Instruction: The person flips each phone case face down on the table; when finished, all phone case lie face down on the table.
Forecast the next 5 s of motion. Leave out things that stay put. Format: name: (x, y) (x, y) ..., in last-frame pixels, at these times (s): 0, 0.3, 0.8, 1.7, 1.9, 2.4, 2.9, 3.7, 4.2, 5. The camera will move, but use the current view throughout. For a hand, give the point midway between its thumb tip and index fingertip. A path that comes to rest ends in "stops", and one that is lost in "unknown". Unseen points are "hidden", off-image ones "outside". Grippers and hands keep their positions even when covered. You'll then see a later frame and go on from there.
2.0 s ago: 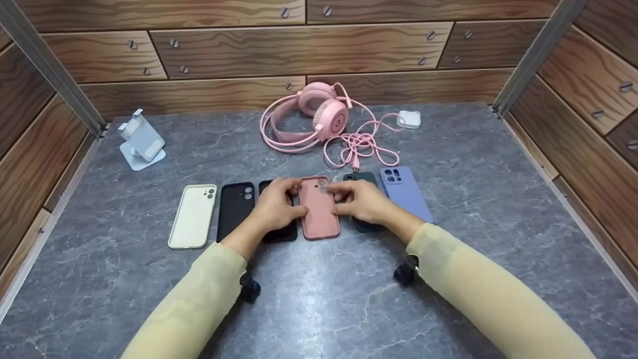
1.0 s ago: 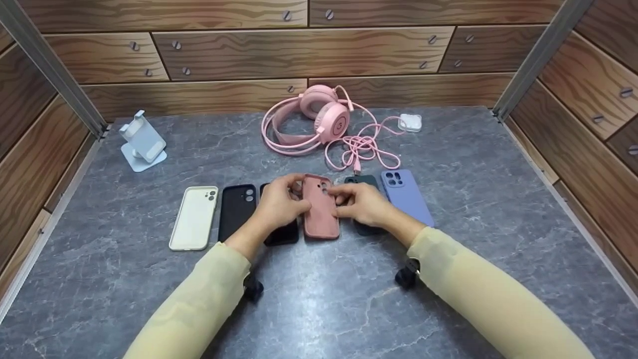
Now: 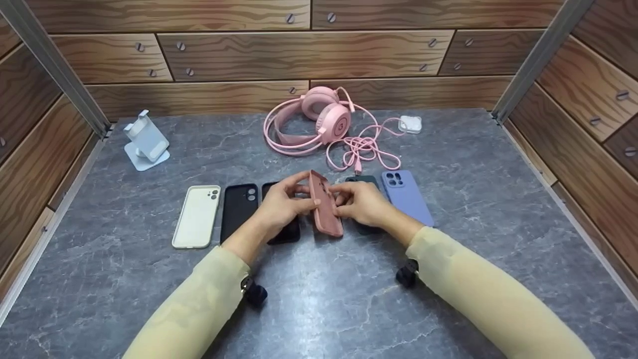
pink phone case: (325, 205) (326, 206) (328, 204) (332, 204) (331, 199) (329, 191) (326, 192) (324, 193) (325, 196) (327, 201)
left hand: (325, 190) (325, 191) (332, 192) (337, 197) (336, 194) (333, 189) (326, 188) (321, 188) stops
right hand: (340, 204) (341, 198) (341, 190) (341, 187) (341, 183) (344, 178) (345, 180) (344, 185) (345, 188) (346, 194)

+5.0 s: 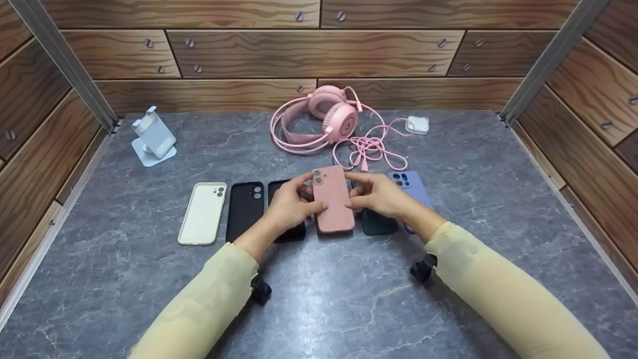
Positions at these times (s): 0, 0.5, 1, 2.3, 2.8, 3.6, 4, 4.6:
left hand: (329, 192) (330, 195) (330, 196) (332, 201) (333, 202) (328, 193) (305, 183) (284, 191)
right hand: (352, 194) (352, 196) (352, 198) (352, 201) (353, 199) (356, 193) (345, 188) (317, 192)

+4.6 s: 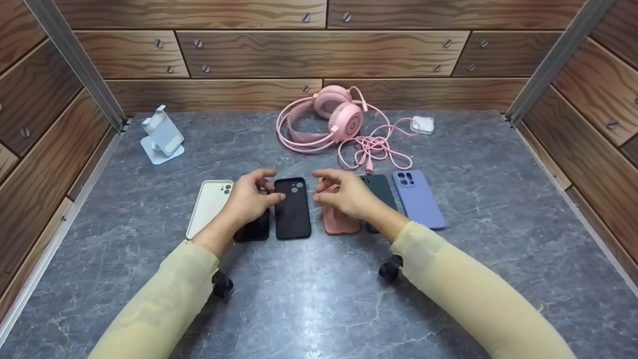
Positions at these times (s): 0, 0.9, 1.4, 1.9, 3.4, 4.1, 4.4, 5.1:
right hand: (323, 190) (314, 202) stops

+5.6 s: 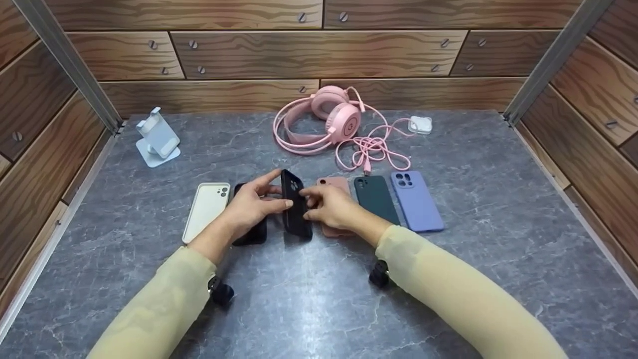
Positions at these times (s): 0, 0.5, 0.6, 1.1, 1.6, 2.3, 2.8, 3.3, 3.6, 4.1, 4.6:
black phone case with diagonal lens holes: (296, 204) (296, 204) (296, 205) (300, 203) (304, 203) (307, 203) (308, 202) (310, 202) (311, 202) (309, 196) (306, 190)
left hand: (297, 190) (299, 189) (299, 189) (305, 191) (311, 193) (316, 196) (318, 196) (321, 196) (323, 196) (321, 193) (309, 189)
right hand: (312, 209) (310, 201) (310, 197) (315, 187) (318, 184) (319, 185) (319, 185) (321, 184) (322, 184) (325, 181) (327, 177)

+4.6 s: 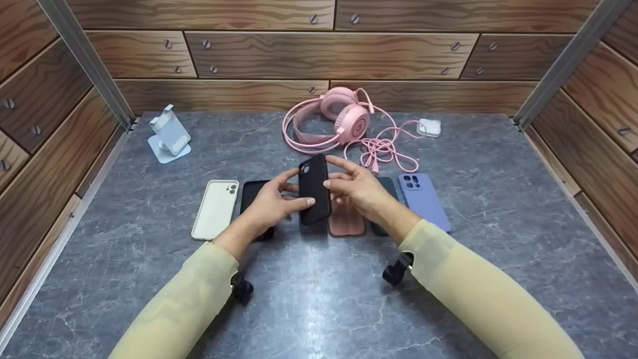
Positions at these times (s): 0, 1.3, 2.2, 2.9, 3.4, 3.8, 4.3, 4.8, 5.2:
black phone case with diagonal lens holes: (314, 189) (305, 195) (303, 203) (303, 205) stops
left hand: (317, 188) (305, 189) (303, 195) (303, 198) (303, 198) (303, 199) (304, 200) (295, 189) (270, 186)
right hand: (335, 176) (329, 189) (327, 196) (326, 198) (326, 199) (326, 201) (326, 201) (327, 201) (323, 196)

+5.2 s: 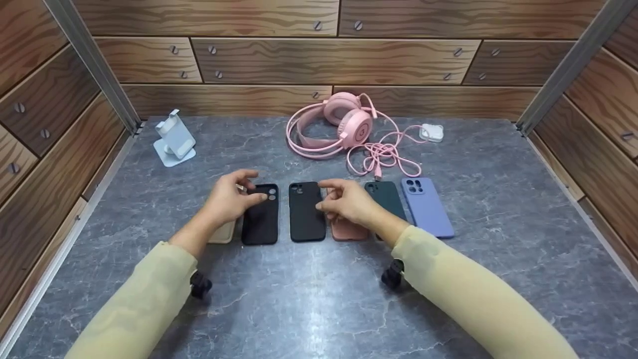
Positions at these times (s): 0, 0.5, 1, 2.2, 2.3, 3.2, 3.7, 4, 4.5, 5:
left hand: (274, 190) (263, 200) (263, 204) (263, 206) (263, 206) (261, 205) (260, 203) (259, 200) (261, 196) (267, 194)
right hand: (326, 200) (301, 199) (284, 203) (282, 212) stops

